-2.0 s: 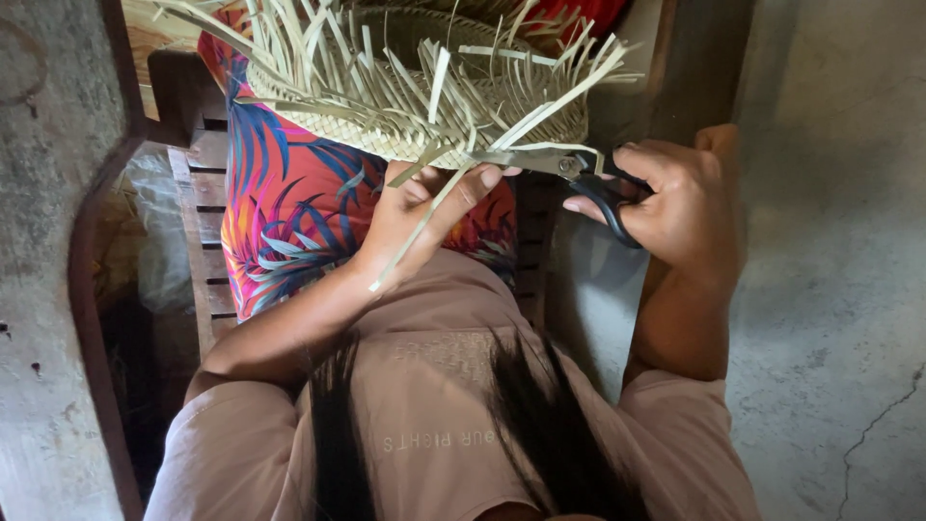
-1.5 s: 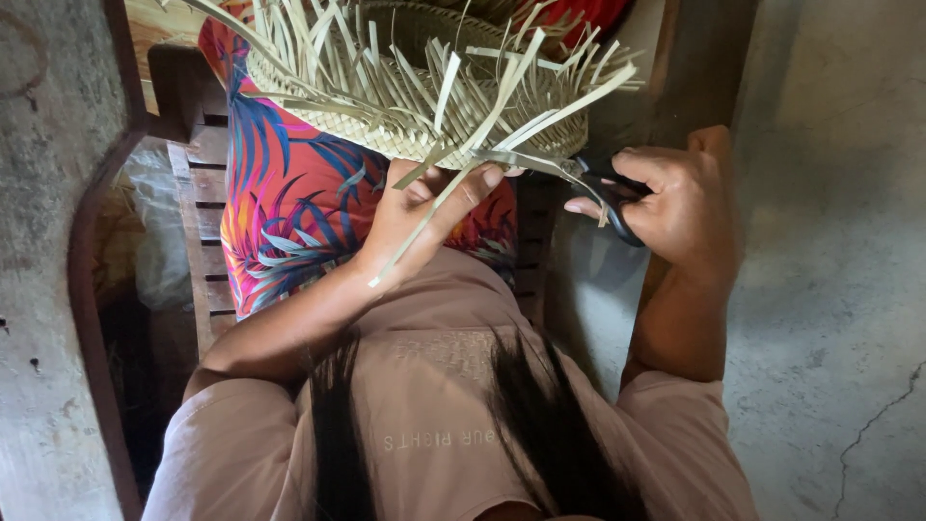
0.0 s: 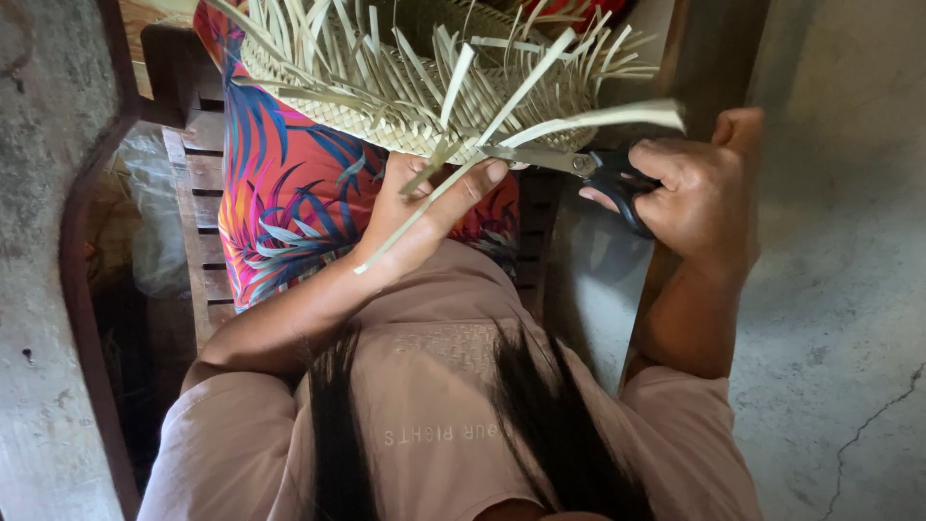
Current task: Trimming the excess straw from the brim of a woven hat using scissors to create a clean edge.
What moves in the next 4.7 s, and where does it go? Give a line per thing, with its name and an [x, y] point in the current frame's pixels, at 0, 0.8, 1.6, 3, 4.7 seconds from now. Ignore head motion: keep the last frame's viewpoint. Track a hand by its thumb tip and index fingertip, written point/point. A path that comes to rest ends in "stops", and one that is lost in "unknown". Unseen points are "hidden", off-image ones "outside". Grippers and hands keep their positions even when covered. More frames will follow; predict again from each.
black-handled scissors: [589, 165] [632, 168] [611, 166] [605, 178] [705, 143]
left hand: [498, 169]/[458, 204] [504, 167]/[525, 155] [507, 178]/[526, 168] [511, 175]/[520, 190] [508, 160]/[530, 151]
right hand: [579, 205]/[641, 183] [605, 211]/[689, 201] [597, 190]/[673, 200] [591, 205]/[671, 217] [573, 156]/[633, 110]

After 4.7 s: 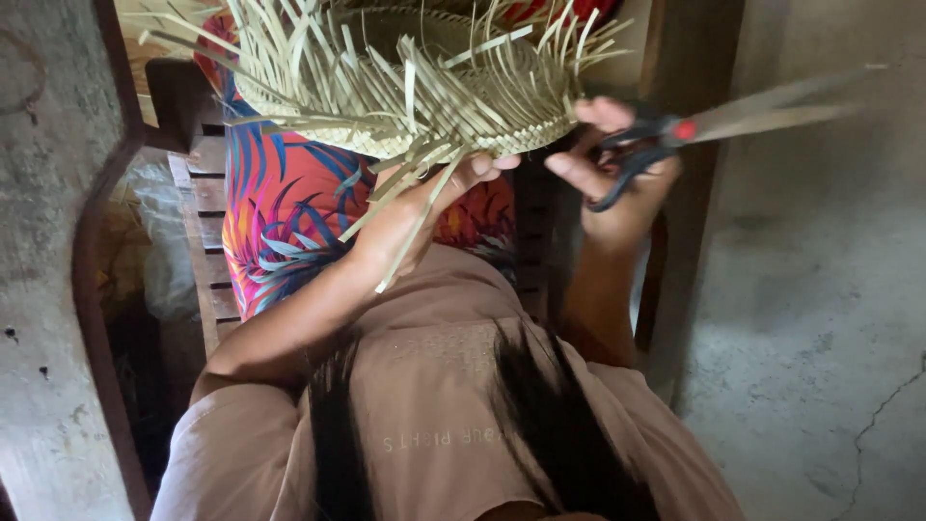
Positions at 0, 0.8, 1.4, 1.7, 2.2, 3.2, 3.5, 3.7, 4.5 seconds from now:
black-handled scissors: [677, 132] [625, 156] [593, 161] [583, 155] [575, 162] [576, 156] [594, 148] [611, 144] [579, 152]
left hand: [484, 159]/[507, 150] [456, 152]/[470, 140] [469, 159]/[491, 154] [470, 157]/[404, 204] [483, 165]/[486, 165] [483, 156]/[478, 177] [464, 155]/[480, 160] [458, 150]/[441, 180] [480, 162]/[418, 202]
right hand: [552, 154]/[605, 106] [600, 174]/[651, 155] [600, 167]/[635, 168] [592, 164]/[626, 168] [570, 176]/[615, 188] [572, 176]/[623, 184] [579, 205]/[624, 178] [593, 192]/[660, 177] [569, 180]/[644, 175]

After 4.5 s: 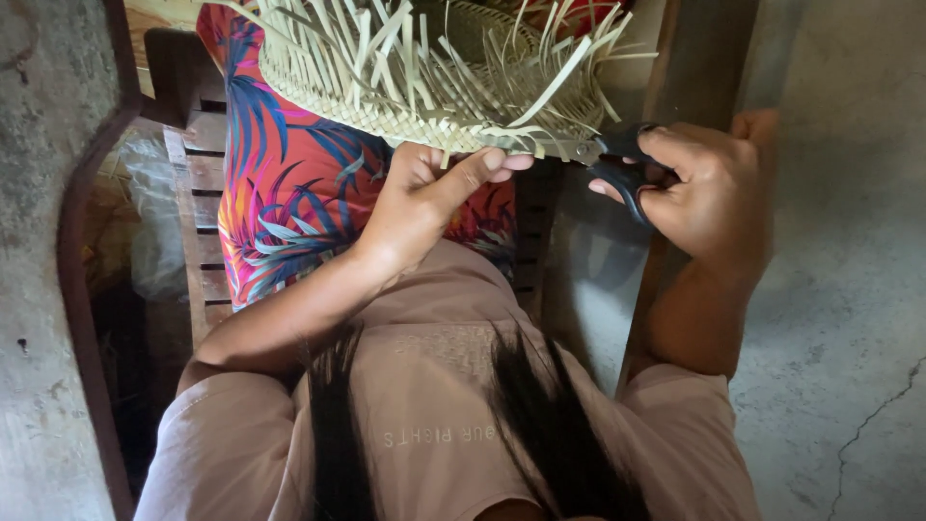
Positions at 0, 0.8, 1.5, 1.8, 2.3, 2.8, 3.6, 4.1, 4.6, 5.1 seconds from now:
woven straw hat: [430, 74] [427, 76] [426, 74] [426, 68] [417, 66] [620, 195] [384, 25] [368, 30] outside [407, 21]
black-handled scissors: [593, 153] [588, 152] [588, 151] [590, 141] [655, 131] [788, 324] outside outside [692, 57] [615, 114]
left hand: [497, 156]/[433, 193] [495, 157]/[520, 161] [492, 154]/[515, 165] [489, 148]/[508, 167] [462, 151]/[470, 166] [638, 265]/[642, 276] [452, 107]/[466, 108] [441, 115]/[465, 125] [434, 81]/[444, 121] [474, 106]/[515, 129]
right hand: [581, 180]/[657, 180] [583, 166]/[646, 180] [578, 174]/[653, 184] [578, 179]/[636, 155] [607, 160]/[658, 157] [721, 305]/[737, 312] [467, 83]/[457, 34] [437, 33]/[451, 42] [636, 103]/[698, 51] [610, 154]/[655, 116]

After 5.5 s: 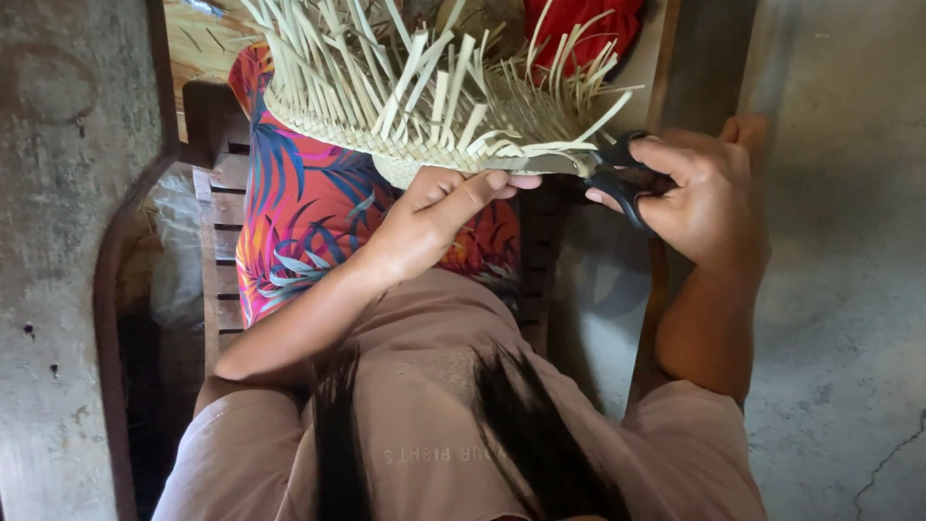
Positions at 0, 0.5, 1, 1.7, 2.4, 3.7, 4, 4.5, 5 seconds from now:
woven straw hat: [430, 93] [427, 97] [429, 99] [429, 99] [433, 88] [448, 123] [443, 121] [429, 91] [421, 84]
black-handled scissors: [590, 165] [587, 169] [585, 168] [589, 168] [687, 142] [655, 167] [655, 155] [535, 222] [570, 190]
left hand: [502, 177]/[536, 184] [503, 181]/[535, 185] [501, 180]/[531, 195] [502, 177]/[531, 202] [501, 166]/[526, 183] [487, 209]/[487, 188] [466, 198]/[481, 206] [477, 157]/[489, 182] [472, 158]/[460, 202]
right hand: [584, 193]/[642, 182] [597, 171]/[630, 182] [672, 187]/[637, 183] [673, 186]/[647, 187] [620, 163]/[601, 159] [556, 181]/[570, 173] [557, 170]/[572, 163] [523, 247]/[557, 233] [554, 221]/[593, 205]

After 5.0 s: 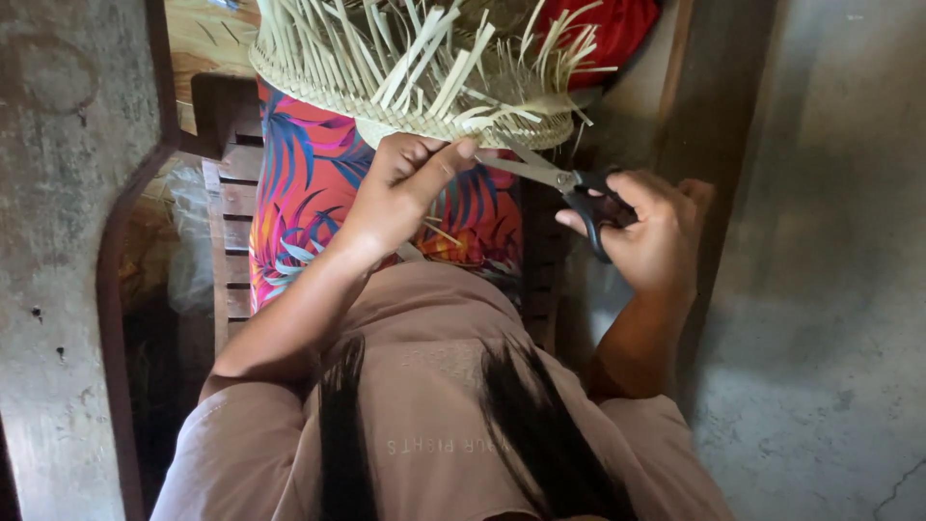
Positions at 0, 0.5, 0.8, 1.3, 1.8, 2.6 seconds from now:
woven straw hat: [414, 71] [411, 80] [406, 84] [412, 85] stops
black-handled scissors: [572, 182] [579, 175] [571, 166] [576, 153] stops
left hand: [467, 148]/[455, 194] [485, 152]/[470, 209] [483, 155]/[460, 217] [483, 160]/[454, 216] [486, 161]/[512, 175] [494, 169]/[431, 205]
right hand: [554, 215]/[595, 198] [571, 198]/[609, 193] [564, 179]/[608, 187] [580, 153]/[620, 174] [620, 160]/[625, 157] [598, 154]/[619, 171]

